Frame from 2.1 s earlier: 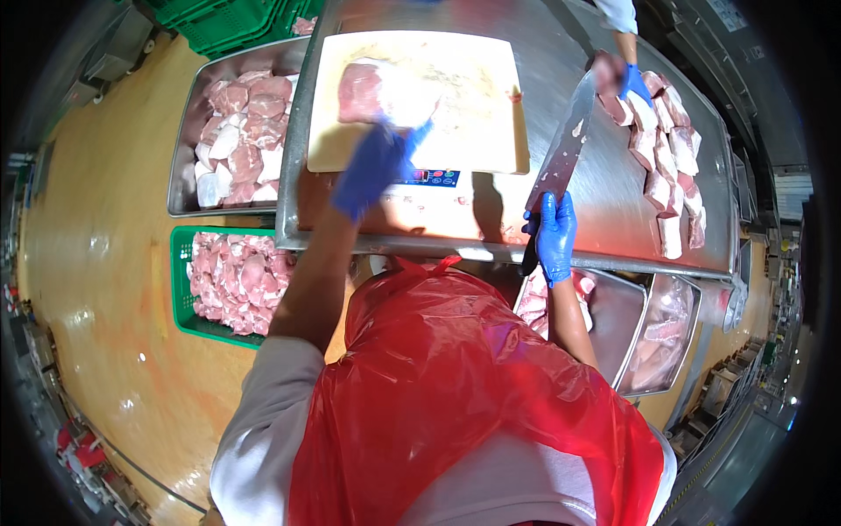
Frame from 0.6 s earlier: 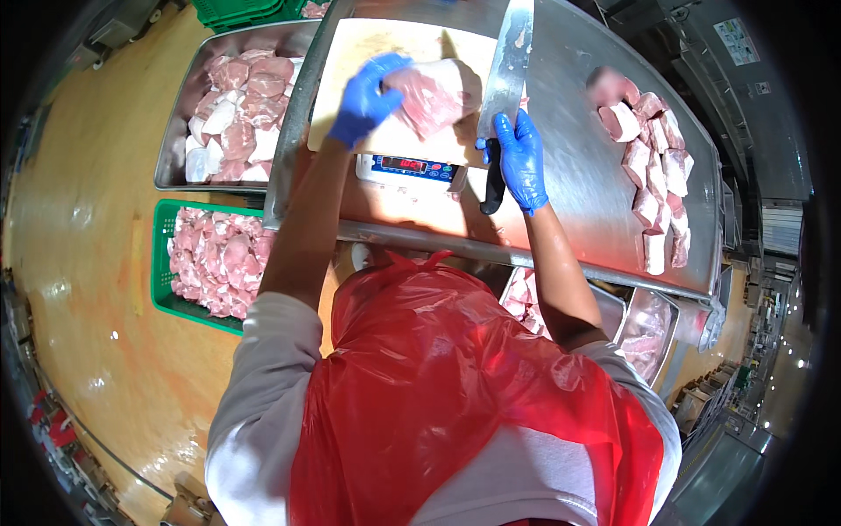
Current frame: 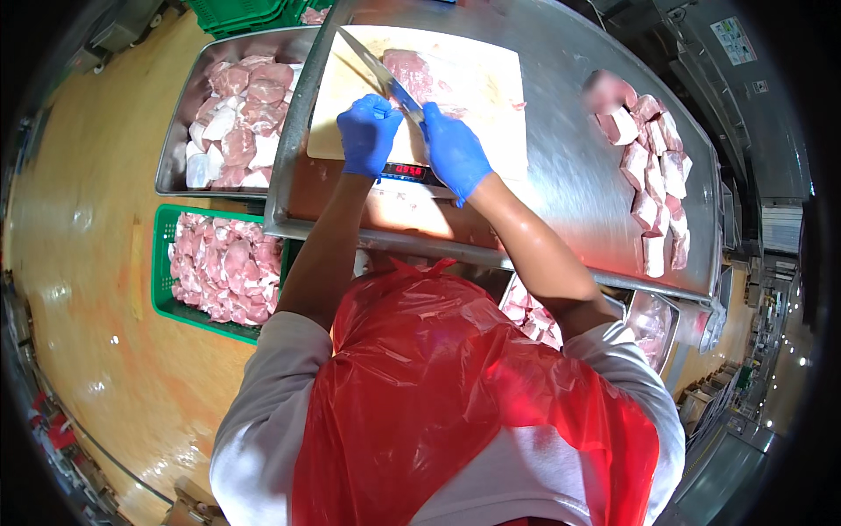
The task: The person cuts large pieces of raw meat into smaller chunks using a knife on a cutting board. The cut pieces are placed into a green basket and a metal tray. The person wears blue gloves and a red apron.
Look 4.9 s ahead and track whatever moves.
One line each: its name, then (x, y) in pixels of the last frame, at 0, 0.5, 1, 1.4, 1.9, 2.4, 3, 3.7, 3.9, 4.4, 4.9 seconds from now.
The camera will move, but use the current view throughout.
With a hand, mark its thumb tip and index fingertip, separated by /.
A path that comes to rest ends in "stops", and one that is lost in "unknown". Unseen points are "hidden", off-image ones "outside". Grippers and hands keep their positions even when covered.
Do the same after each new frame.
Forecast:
large knife with black handle: (393, 87) (485, 139) (467, 140) (398, 96) (458, 97) (434, 122) (556, 147) (519, 71) (498, 108) (431, 137) (453, 115)
small pink meat trimming: hidden (423, 120) (415, 116) (397, 108) (424, 125) (402, 132) hidden hidden hidden hidden hidden
left hand: (394, 112)/(389, 112) (395, 127)/(385, 121) (413, 127)/(411, 127) (411, 127)/(407, 128) (426, 126)/(418, 114) (412, 130)/(406, 131) (233, 212)/(218, 192) (355, 129)/(356, 119) (393, 156)/(395, 143) (408, 156)/(403, 155) (425, 144)/(416, 137)
right hand: (428, 129)/(431, 121) (527, 175)/(527, 165) (511, 176)/(514, 167) (435, 121)/(433, 110) (497, 142)/(503, 135) (471, 146)/(469, 136) (555, 182)/(556, 180) (514, 76)/(505, 79) (497, 141)/(496, 151) (471, 186)/(475, 176) (482, 173)/(487, 164)

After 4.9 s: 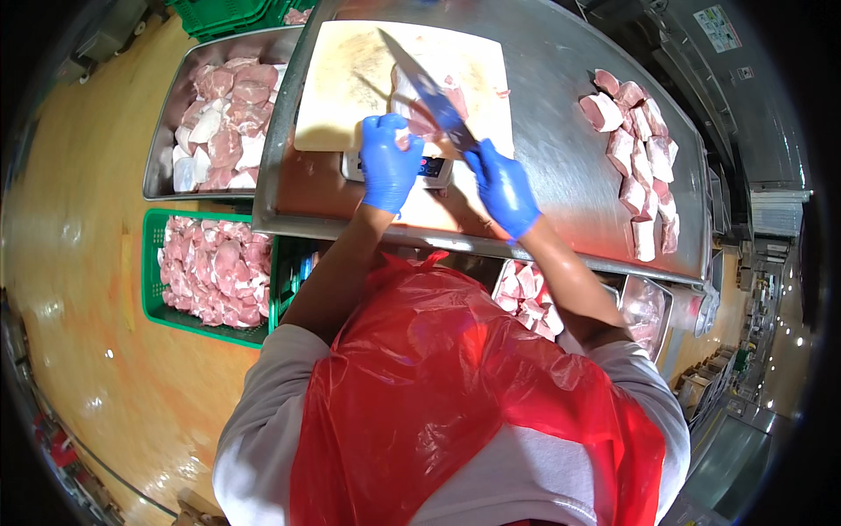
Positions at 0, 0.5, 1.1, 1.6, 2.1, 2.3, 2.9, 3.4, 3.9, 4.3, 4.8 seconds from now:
large knife with black handle: (438, 103) (513, 168) (437, 40) (549, 107) (592, 244) (590, 264) (590, 280) (614, 234) (593, 225) (562, 193) (469, 148)
pink pork chunk: (428, 100) (428, 100) (381, 76) hidden hidden hidden hidden hidden hidden hidden hidden
pork chunk with white fat cap: (601, 112) (601, 112) (601, 112) (601, 112) (601, 112) (601, 112) (588, 109) (578, 203) (393, 57) (426, 78) (426, 78)
left hand: (411, 133)/(402, 125) (320, 162)/(311, 163) (196, 276)/(193, 264) (235, 223)/(232, 213) (598, 160)/(606, 146) (596, 155)/(593, 136) (575, 125)/(579, 90) (557, 208)/(560, 203) (419, 80)/(406, 55) (326, 97)/(329, 82) (383, 112)/(386, 91)
right hand: (469, 158)/(473, 150) (559, 188)/(557, 180) (437, 47)/(425, 51) (544, 136)/(531, 130) (577, 257)/(569, 254) (577, 279)/(571, 276) (581, 291)/(576, 289) (611, 243)/(600, 231) (584, 237)/(574, 228) (550, 215)/(539, 218) (468, 199)/(476, 196)

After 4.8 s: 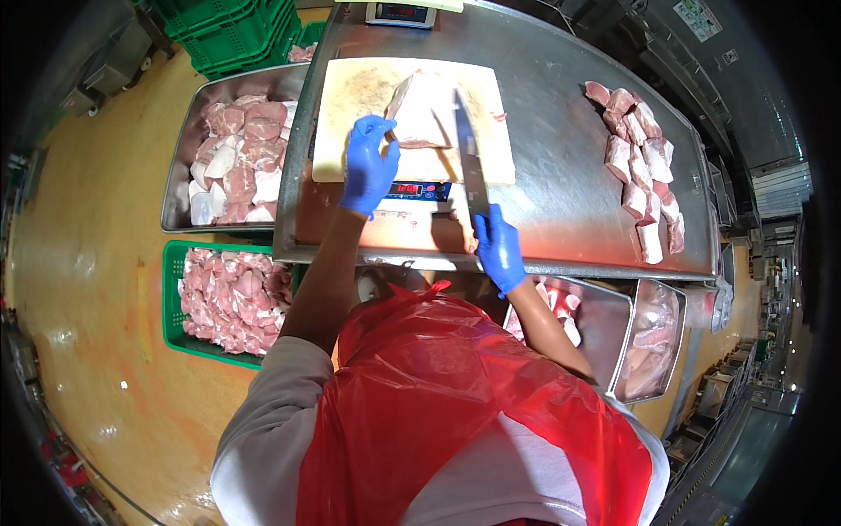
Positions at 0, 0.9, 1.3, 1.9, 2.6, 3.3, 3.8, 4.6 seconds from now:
large knife with black handle: (473, 171) (500, 149) (460, 125) (431, 127) (398, 128) (528, 133) (516, 93) (521, 171)
pork chunk with white fat cap: (423, 110) (423, 110) (423, 110) (423, 110) (423, 110) (423, 110) (444, 118) (437, 114)
fatty pork end slice: hidden (443, 154) (440, 147) (415, 149) (399, 149) hidden hidden hidden
left hand: (392, 143)/(394, 124) (404, 143)/(388, 133) (427, 148)/(418, 143) (414, 159)/(402, 152) (408, 147)/(400, 150) (302, 162)/(292, 136) (402, 125)/(388, 114) (372, 177)/(372, 167)
right hand: (477, 219)/(484, 215) (543, 192)/(546, 182) (497, 171)/(503, 166) (469, 169)/(474, 161) (439, 155)/(435, 142) (519, 164)/(514, 166) (507, 102)/(500, 106) (558, 183)/(558, 178)

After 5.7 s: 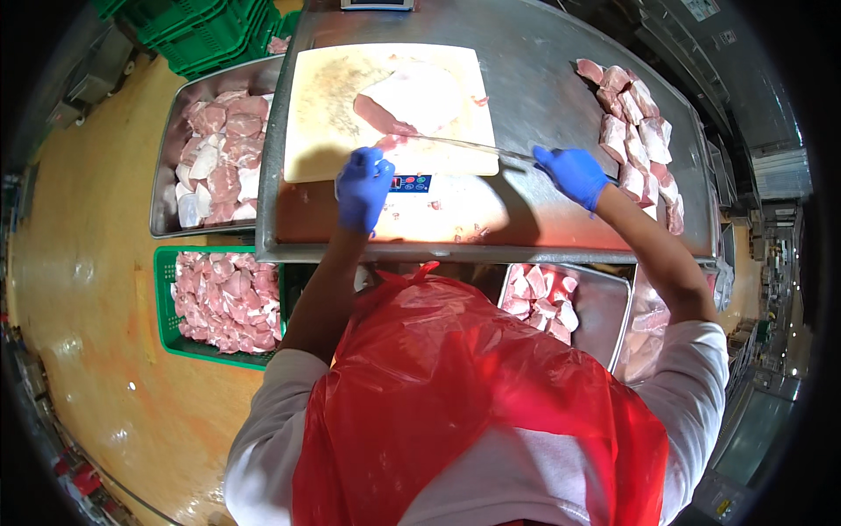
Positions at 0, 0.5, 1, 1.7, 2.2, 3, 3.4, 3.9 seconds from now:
large knife with black handle: (489, 150) (377, 117) (510, 160) (413, 80) (459, 191) (410, 142) (507, 178) (457, 133)
pork chunk with white fat cap: (409, 101) (409, 101) (409, 101) (409, 101) (409, 101) (409, 101) (409, 101) (425, 114)
thin red meat strip: (390, 142) (379, 148) (224, 232) hidden hidden hidden hidden hidden
left hand: (387, 163)/(386, 157) (373, 172)/(370, 170) (227, 251)/(221, 250) (371, 122)/(368, 112) (348, 124)/(345, 121) (386, 164)/(375, 151) (216, 269)/(208, 257) (441, 114)/(449, 102)
right hand: (544, 164)/(544, 158) (424, 143)/(423, 134) (529, 203)/(534, 192) (430, 122)/(435, 110) (494, 229)/(494, 215) (454, 170)/(450, 157) (545, 198)/(547, 194) (462, 140)/(449, 130)

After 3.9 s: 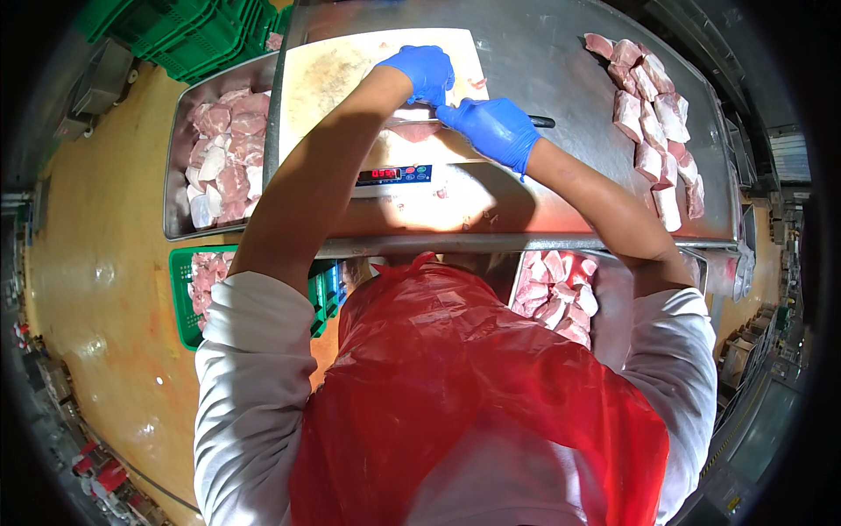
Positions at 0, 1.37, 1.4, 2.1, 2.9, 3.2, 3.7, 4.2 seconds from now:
large knife with black handle: (453, 120) (370, 225) (361, 203) (467, 87) (457, 77) (483, 56) (354, 101) (451, 156)
pork chunk with white fat cap: (418, 103) (391, 96) (391, 96) (391, 96) (393, 88) (378, 103) (353, 124) (353, 124)
left hand: (435, 101)/(443, 87) (178, 312)/(171, 305) (197, 312)/(188, 313) (274, 285)/(267, 279) (414, 53)/(412, 42) (348, 109)/(339, 95) (354, 134)/(349, 130) (362, 150)/(348, 143)
right hand: (458, 127)/(444, 117) (393, 237)/(399, 229) (408, 217)/(412, 211) (482, 129)/(482, 127) (452, 88)/(440, 96) (472, 76)/(464, 82) (368, 138)/(378, 125) (490, 216)/(490, 206)

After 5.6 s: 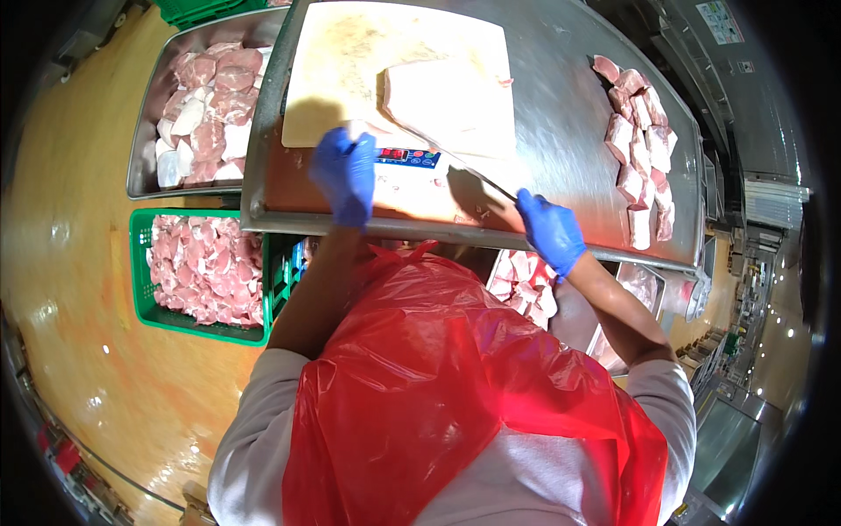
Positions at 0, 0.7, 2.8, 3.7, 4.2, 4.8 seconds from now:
large knife with black handle: (470, 171) (480, 46) (545, 125) (499, 46) (523, 66) (589, 242)
pork chunk with white fat cap: (432, 100) (422, 98) (442, 99) (413, 75) (182, 25) hidden
left hand: (357, 141)/(350, 147) (389, 123)/(392, 96) (226, 187)/(217, 169) (396, 89)/(406, 63) (138, 86)/(143, 78) (312, 33)/(313, 23)
right hand: (522, 213)/(525, 203) (474, 69)/(473, 69) (527, 160)/(521, 160) (495, 64)/(485, 65) (513, 96)/(505, 91) (579, 246)/(574, 243)

